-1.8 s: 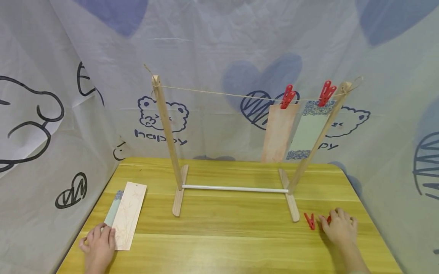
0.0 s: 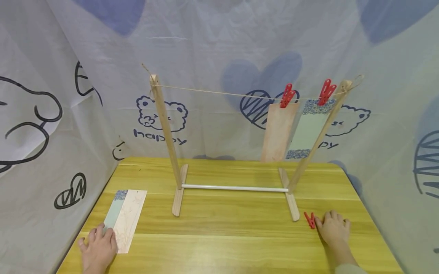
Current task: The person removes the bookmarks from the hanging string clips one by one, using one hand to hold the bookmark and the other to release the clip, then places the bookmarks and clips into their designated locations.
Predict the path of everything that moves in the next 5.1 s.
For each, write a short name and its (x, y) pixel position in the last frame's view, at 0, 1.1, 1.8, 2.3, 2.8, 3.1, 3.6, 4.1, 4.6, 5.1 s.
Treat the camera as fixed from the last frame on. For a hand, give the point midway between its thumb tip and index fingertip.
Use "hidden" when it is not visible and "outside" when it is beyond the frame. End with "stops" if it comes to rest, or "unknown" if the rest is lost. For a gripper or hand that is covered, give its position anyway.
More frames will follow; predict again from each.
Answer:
left hand: (117, 229) (117, 229) (115, 229) (117, 224) (123, 215) (130, 209) (140, 201) (152, 193) (162, 186) (173, 178)
right hand: (314, 213) (312, 212) (313, 213) (315, 208) (314, 201) (314, 195) (316, 188) (319, 177) (320, 167) (321, 157)

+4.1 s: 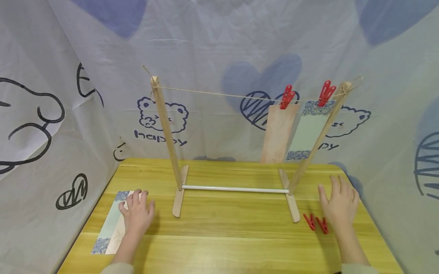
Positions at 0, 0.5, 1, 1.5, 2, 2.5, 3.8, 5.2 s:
left hand: (152, 193) (162, 186) (173, 178) (185, 171) (194, 167) (205, 163) (238, 159) (257, 152)
right hand: (319, 178) (320, 168) (322, 158) (318, 149) (317, 140) (311, 132) (303, 109) (289, 92)

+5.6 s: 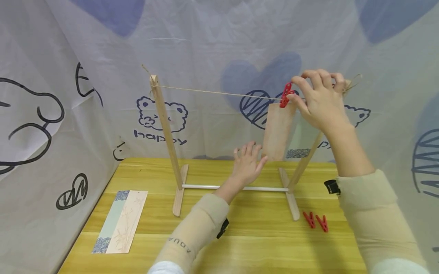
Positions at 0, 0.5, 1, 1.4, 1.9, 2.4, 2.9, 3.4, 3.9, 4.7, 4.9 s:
pink bookmark: (278, 133) (278, 133) (280, 135) (281, 136) (279, 135) (278, 134) (278, 133) (276, 133) (270, 132) (262, 135) (260, 135)
red clothespin: (286, 95) (285, 94) (286, 95) (287, 96) (288, 96) (288, 94) (290, 93) (292, 90) (297, 88) (309, 91) (311, 93)
left hand: (260, 151) (261, 151) (263, 153) (262, 154) (259, 153) (258, 152) (257, 152) (256, 152) (251, 152) (244, 154) (241, 154)
right hand: (286, 90) (283, 90) (283, 90) (283, 90) (285, 89) (284, 89) (285, 86) (289, 85) (293, 84) (307, 88) (309, 90)

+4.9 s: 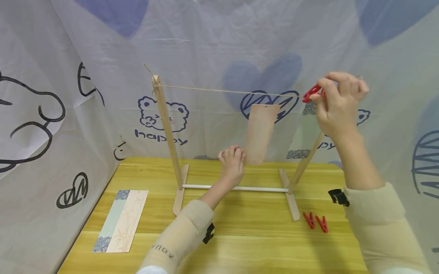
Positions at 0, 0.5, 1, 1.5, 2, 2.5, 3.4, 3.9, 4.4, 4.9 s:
pink bookmark: (260, 135) (251, 136) (244, 137) (235, 138) (228, 140) (223, 141) (212, 147) (202, 151) (193, 154) (184, 159)
red clothespin: (311, 94) (317, 100) (323, 106) (328, 115) (334, 121) (341, 125) (345, 138) (345, 147) (348, 154) (349, 162)
left hand: (241, 154) (233, 153) (226, 155) (219, 156) (213, 158) (209, 159) (200, 165) (191, 169) (183, 172) (175, 178)
right hand: (309, 91) (312, 98) (319, 105) (323, 115) (329, 120) (335, 125) (340, 137) (338, 145) (341, 151) (341, 159)

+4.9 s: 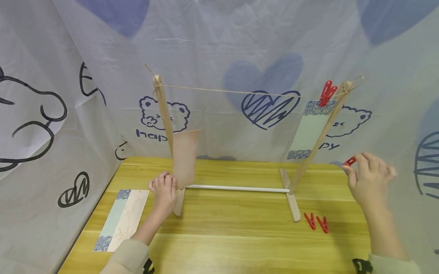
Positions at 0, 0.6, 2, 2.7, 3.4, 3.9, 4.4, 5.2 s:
pink bookmark: (185, 159) (174, 164) (147, 183) (143, 190) (139, 198) (137, 202) (133, 212) (134, 219)
red clothespin: (350, 162) (349, 170) (345, 190) (342, 200) (341, 211) (341, 217) (341, 220) (339, 224)
left hand: (176, 177) (165, 182) (141, 200) (137, 207) (132, 213) (128, 217) (123, 223) (123, 229)
right hand: (342, 159) (341, 167) (335, 184) (332, 194) (331, 204) (330, 208) (331, 211) (329, 214)

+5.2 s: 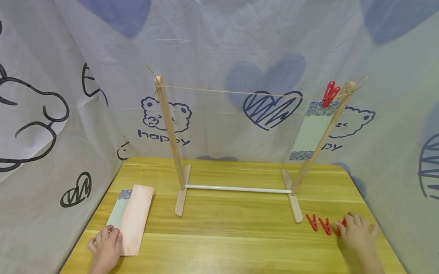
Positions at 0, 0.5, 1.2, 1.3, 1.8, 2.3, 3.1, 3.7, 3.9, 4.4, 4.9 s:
left hand: (124, 229) (126, 230) (127, 231) (127, 231) (127, 230) (128, 229) (129, 229) (130, 229) (130, 229) (129, 228) (129, 221)
right hand: (331, 215) (330, 214) (328, 216) (328, 216) (327, 214) (328, 216) (327, 217) (327, 216) (328, 216) (327, 214) (330, 206)

